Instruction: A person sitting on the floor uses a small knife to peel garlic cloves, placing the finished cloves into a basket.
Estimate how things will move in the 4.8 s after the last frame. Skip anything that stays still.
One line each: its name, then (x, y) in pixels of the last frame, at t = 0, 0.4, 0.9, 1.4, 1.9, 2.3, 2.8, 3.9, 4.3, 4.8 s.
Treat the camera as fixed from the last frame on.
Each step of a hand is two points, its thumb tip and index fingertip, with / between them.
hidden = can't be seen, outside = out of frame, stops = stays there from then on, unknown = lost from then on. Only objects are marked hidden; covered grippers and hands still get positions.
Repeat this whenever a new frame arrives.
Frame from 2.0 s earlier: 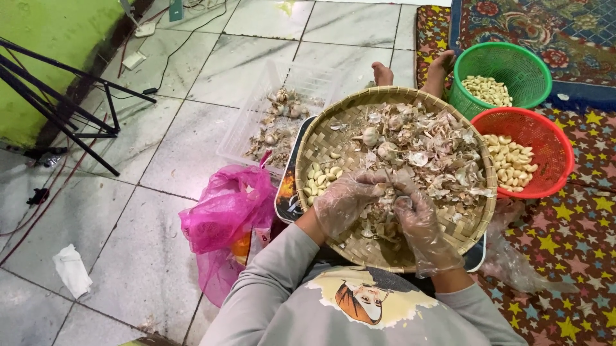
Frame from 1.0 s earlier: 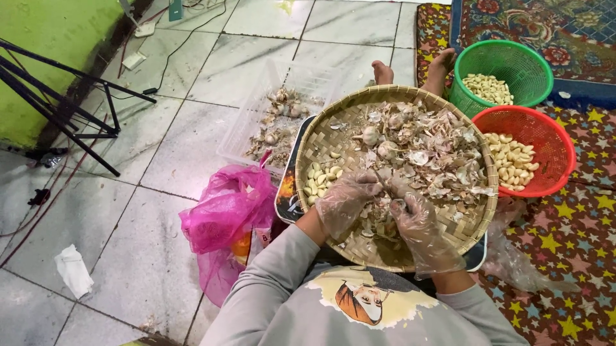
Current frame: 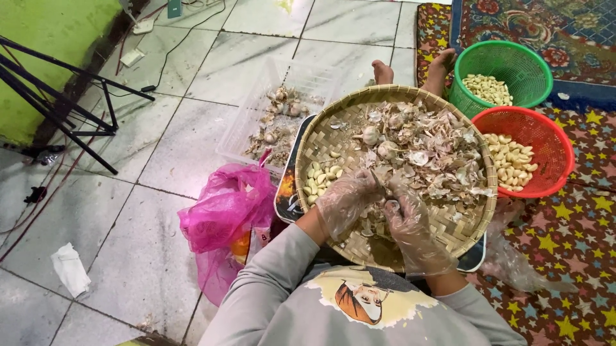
small knife: (383, 188) (381, 187) (401, 190) (400, 190) (388, 188) (392, 189) (395, 193) (388, 191) (395, 192) (395, 192)
right hand: (385, 202)/(382, 187) (385, 200)/(385, 185) (402, 195)/(399, 186) (395, 193)/(394, 190) (390, 198)/(391, 182) (395, 198)/(388, 189) (398, 196)/(394, 192) (390, 198)/(393, 192) (401, 198)/(399, 202) (399, 198)/(400, 201)

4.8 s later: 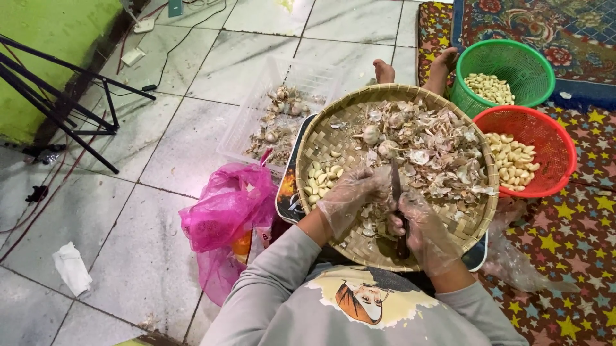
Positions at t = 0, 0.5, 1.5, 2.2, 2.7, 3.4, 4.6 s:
small knife: (397, 192) (409, 189) (381, 188) (412, 190) (389, 189) (392, 189) (406, 192)
garlic clove: (381, 186) (376, 179) (375, 185) (381, 190) (380, 181) (383, 185) (325, 179)
left hand: (382, 178)/(380, 176) (373, 178)/(379, 170) (383, 182)/(382, 177) (382, 189)/(387, 176) (382, 180)/(380, 175) (385, 181)/(388, 173) (334, 183)/(334, 186)
right hand: (400, 198)/(402, 201) (414, 190)/(407, 195) (385, 203)/(384, 186) (405, 199)/(408, 173) (386, 204)/(388, 186) (392, 200)/(394, 182) (408, 197)/(411, 185)

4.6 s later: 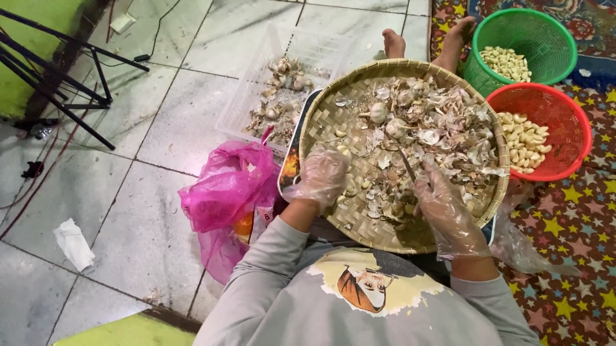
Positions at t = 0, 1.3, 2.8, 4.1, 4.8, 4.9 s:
small knife: (412, 175) (424, 168) (403, 176) (402, 172) (412, 178) (413, 178)
left hand: (336, 165)/(336, 169) (405, 192)/(403, 187) (398, 184)/(396, 173) (399, 186)/(399, 181) (404, 182)/(400, 170) (398, 187)/(398, 175)
right hand: (415, 181)/(418, 168) (431, 176)/(427, 158) (399, 192)/(399, 186) (397, 185)/(396, 180) (424, 171)/(419, 190) (426, 172)/(421, 190)

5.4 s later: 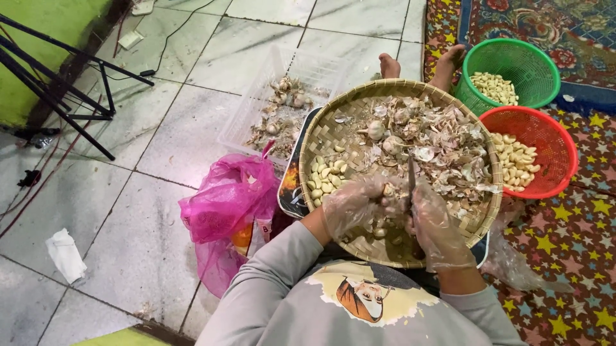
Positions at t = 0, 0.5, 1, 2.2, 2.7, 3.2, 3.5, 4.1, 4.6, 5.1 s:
small knife: (412, 189) (407, 192) (391, 193) (395, 190) (393, 190) (402, 188) (401, 189) (411, 192) (398, 192) (392, 190)
garlic clove: (389, 189) (387, 186) (385, 190) (388, 188) (386, 188) (392, 189) (391, 185) (380, 178) stops
left hand: (382, 186)/(394, 183) (381, 187)/(388, 180) (384, 192)/(386, 182) (386, 188)/(389, 178) (392, 181)/(394, 178) (406, 195)/(403, 183) (397, 186)/(398, 178) (375, 177)/(379, 170) (384, 182)/(381, 176) (384, 179)/(383, 173)
right hand: (418, 183)/(414, 195) (397, 192)/(404, 180) (388, 196)/(390, 180) (396, 197)/(392, 187) (393, 202)/(389, 184) (399, 198)/(401, 188) (407, 197)/(409, 199) (414, 196)/(418, 202) (396, 200)/(397, 182) (397, 197)/(390, 188)

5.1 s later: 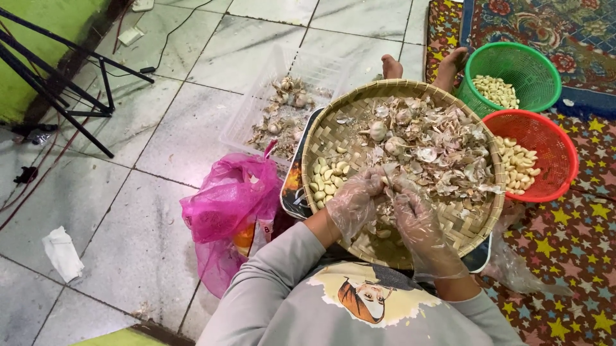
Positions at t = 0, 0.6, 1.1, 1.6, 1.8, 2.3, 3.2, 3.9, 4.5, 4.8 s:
small knife: (395, 191) (396, 190) (397, 190) (390, 190) (395, 192) (401, 193) (394, 192) (416, 188) (395, 198) (394, 194)
left hand: (386, 180)/(386, 173) (380, 181)/(381, 175) (385, 181)/(385, 175) (385, 184)/(385, 179) (387, 182)/(387, 178) (390, 183)/(388, 178) (381, 179)/(386, 178) (389, 185)/(390, 179) (390, 195)/(389, 184) (394, 192)/(396, 183)
right hand: (399, 198)/(393, 189) (402, 200)/(402, 194) (406, 198)/(404, 195) (396, 200)/(392, 190) (401, 200)/(396, 188) (406, 200)/(402, 196) (397, 202)/(393, 185) (419, 199)/(416, 181) (399, 207)/(400, 183) (399, 202)/(395, 187)

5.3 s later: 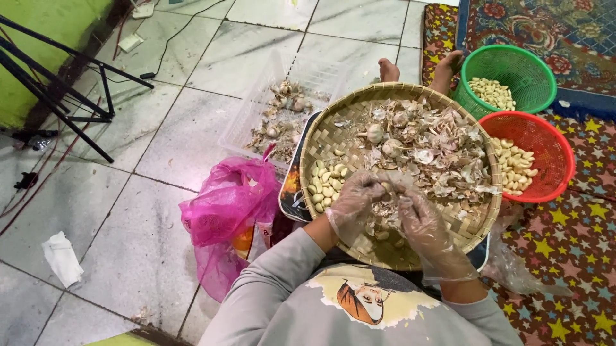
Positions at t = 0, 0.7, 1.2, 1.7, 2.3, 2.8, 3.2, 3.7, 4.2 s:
small knife: (396, 194) (420, 187) (419, 188) (429, 186) (394, 192) (401, 191) (397, 192) stops
garlic clove: (385, 187) (323, 173) hidden hidden hidden hidden hidden hidden hidden
garlic clove: (381, 235) (381, 235) (384, 227) (395, 209) (385, 188) (388, 181) (389, 182) (387, 190) (390, 194)
left hand: (387, 184)/(391, 179) (341, 176)/(337, 170) (377, 216)/(381, 215) (396, 212)/(399, 211) (388, 185)/(392, 190) (390, 181)/(389, 175) (391, 186)/(390, 171) (389, 196)/(383, 183) (389, 198)/(387, 186)
right hand: (403, 201)/(395, 189) (424, 194)/(430, 184) (421, 200)/(428, 185) (428, 194)/(429, 180) (395, 199)/(394, 179) (404, 194)/(400, 181) (395, 198)/(392, 196) (396, 210)/(394, 204) (396, 212)/(396, 203)

